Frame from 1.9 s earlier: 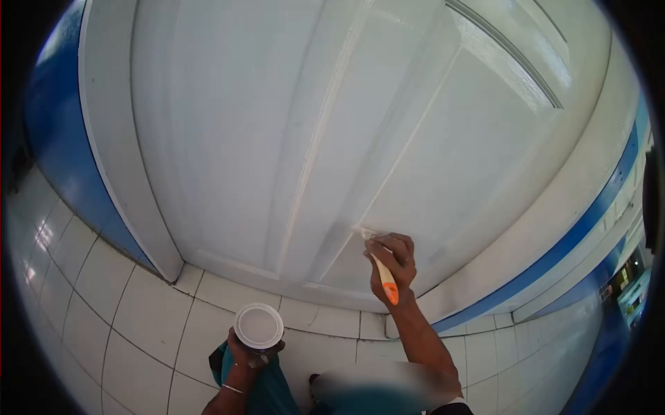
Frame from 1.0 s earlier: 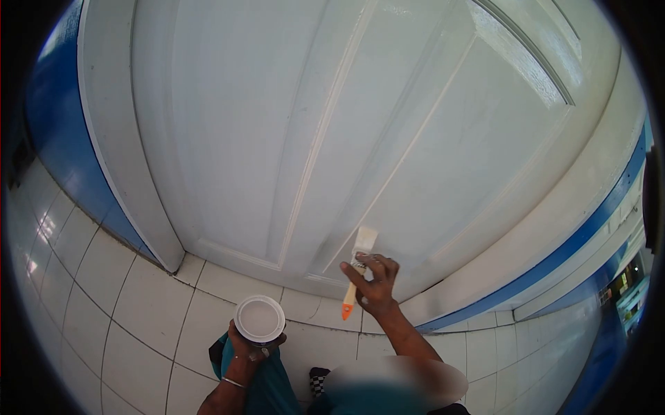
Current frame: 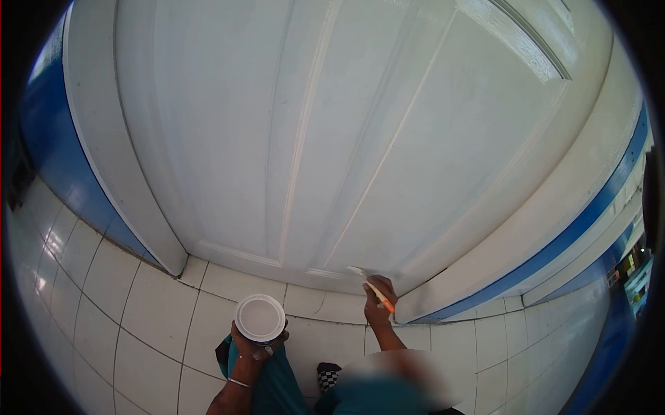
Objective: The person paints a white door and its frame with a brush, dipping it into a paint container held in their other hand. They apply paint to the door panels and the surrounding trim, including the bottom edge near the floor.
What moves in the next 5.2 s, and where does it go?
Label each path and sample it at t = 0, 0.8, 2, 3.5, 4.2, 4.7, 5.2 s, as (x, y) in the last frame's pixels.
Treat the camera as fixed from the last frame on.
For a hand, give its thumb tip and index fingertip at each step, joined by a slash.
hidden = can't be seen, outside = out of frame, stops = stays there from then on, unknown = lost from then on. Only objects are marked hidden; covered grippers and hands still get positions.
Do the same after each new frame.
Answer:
paintbrush with orange-tipped handle: (374, 288) (412, 299) (289, 296) (473, 234) (488, 227) (418, 278) (381, 279)
right hand: (365, 286)/(369, 280) (404, 297)/(408, 293) (276, 305)/(281, 298) (456, 221)/(459, 217) (478, 216)/(480, 208) (407, 275)/(406, 266) (380, 281)/(367, 270)

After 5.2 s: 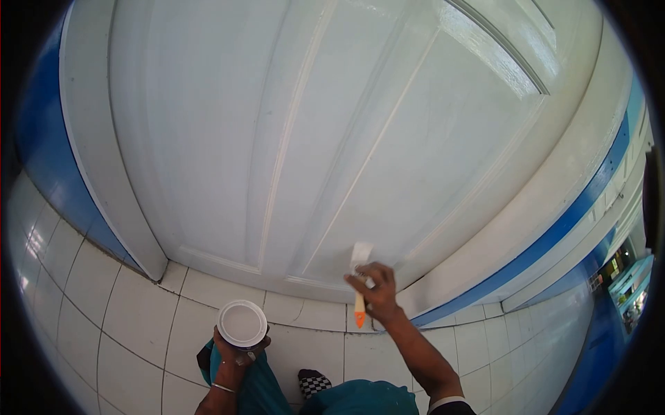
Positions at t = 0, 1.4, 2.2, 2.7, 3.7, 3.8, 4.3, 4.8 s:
paintbrush with orange-tipped handle: (359, 285) (334, 279) (348, 275) (344, 283) (327, 290) (320, 298) (354, 295) (332, 307)
right hand: (358, 287)/(346, 277) (340, 279)/(318, 270) (338, 271)/(331, 261) (343, 284)/(330, 275) (326, 291)/(315, 282) (320, 299)/(307, 291) (344, 291)/(341, 282) (334, 308)/(323, 298)

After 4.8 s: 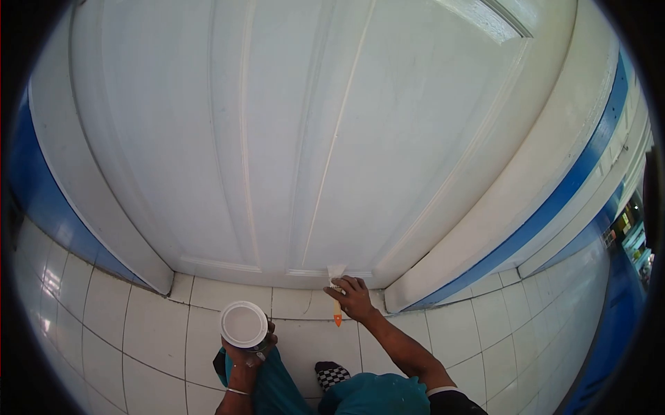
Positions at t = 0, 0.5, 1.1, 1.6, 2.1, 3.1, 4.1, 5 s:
paintbrush with orange-tipped handle: (337, 296) (376, 269) (374, 275) (498, 112) (512, 82) (326, 312) (476, 201) (515, 4)
green can of white paint: (245, 327) (245, 326) (241, 327) (247, 331) (254, 336) (297, 330) (306, 303) (282, 309)
left hand: (225, 325)/(252, 312) (226, 323)/(251, 312) (225, 325)/(250, 312) (233, 329)/(266, 322) (235, 329)/(271, 322) (250, 320)/(294, 300) (263, 302)/(307, 283) (240, 309)/(291, 290)
right hand: (339, 297)/(326, 288) (363, 263)/(361, 255) (370, 274)/(363, 262) (484, 102)/(491, 80) (499, 89)/(506, 91) (304, 347)/(301, 315) (467, 197)/(460, 188) outside

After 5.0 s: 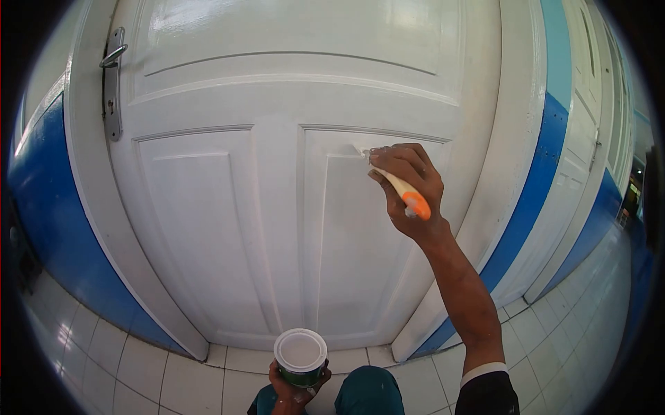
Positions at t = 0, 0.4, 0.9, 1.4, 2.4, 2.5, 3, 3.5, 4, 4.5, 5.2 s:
paintbrush with orange-tipped handle: (393, 179) (344, 270) (328, 298) (375, 241) (412, 223) (434, 199) (401, 285) (421, 243) (384, 295) (324, 330) (387, 295)
green can of white paint: (300, 357) (296, 357) (293, 360) (292, 358) (299, 357) (300, 357) (301, 353) (302, 354) (316, 350) (321, 355) (326, 347)
left hand: (273, 358)/(305, 345) (269, 359)/(301, 347) (266, 361)/(299, 349) (269, 361)/(301, 348) (282, 358)/(311, 348) (283, 359)/(312, 347) (285, 357)/(314, 346) (286, 355)/(315, 346) (294, 348)/(323, 339) (293, 349)/(321, 337) (297, 346)/(327, 335)
right hand: (375, 171)/(374, 160) (337, 267)/(331, 261) (331, 296)/(318, 293) (372, 242)/(361, 234) (405, 226)/(407, 221) (419, 200)/(424, 193) (403, 288)/(393, 278) (414, 243)/(413, 233) (372, 308)/(371, 296) (318, 343)/(322, 331) (375, 296)/(379, 296)

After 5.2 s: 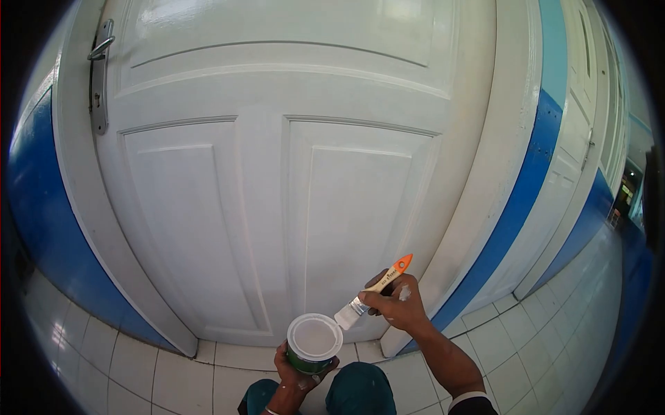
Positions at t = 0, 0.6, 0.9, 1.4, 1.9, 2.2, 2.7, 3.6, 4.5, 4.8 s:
paintbrush with orange-tipped handle: (374, 292) (343, 272) (357, 225) (323, 282) (348, 187) (341, 287) (354, 271) (383, 277) (408, 260) (451, 192)
green can of white paint: (314, 343) (303, 346) stops
left hand: (284, 342)/(315, 331) (275, 346)/(306, 334) (271, 345)/(303, 335) (270, 349)/(299, 338) (270, 348)/(300, 336) (270, 349)/(298, 337) (277, 349)/(308, 340) stops
right hand: (362, 293)/(366, 292) (344, 271)/(330, 266) (347, 229)/(344, 220) (325, 281)/(311, 277) (337, 173)/(328, 162) (341, 283)/(328, 279) (357, 269)/(343, 267) (379, 279)/(370, 270) (396, 263)/(397, 254) (432, 185)/(436, 175)

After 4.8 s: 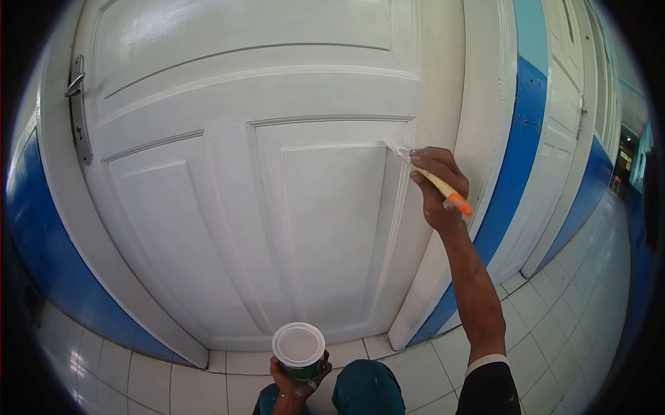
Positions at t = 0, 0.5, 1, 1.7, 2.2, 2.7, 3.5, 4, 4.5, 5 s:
paintbrush with orange-tipped handle: (429, 177) (364, 261) (346, 288) (368, 203) (330, 248) (307, 301) (308, 298) (391, 206) (480, 84) (543, 120)
green can of white paint: (299, 351) (290, 353) (285, 354) (280, 355) (278, 356) (276, 359) (273, 351) (257, 304) (229, 138) hidden
left hand: (276, 350)/(306, 340) (266, 356)/(292, 342) (258, 358)/(288, 343) (254, 359)/(285, 344) (253, 360)/(281, 346) (249, 363)/(274, 348) (254, 368)/(285, 355) unknown
right hand: (408, 173)/(410, 162) (356, 263)/(350, 255) (350, 290)/(333, 289) (347, 201)/(343, 193) (330, 251)/(319, 246) (320, 299)/(295, 299) (317, 284)/(304, 283) unknown

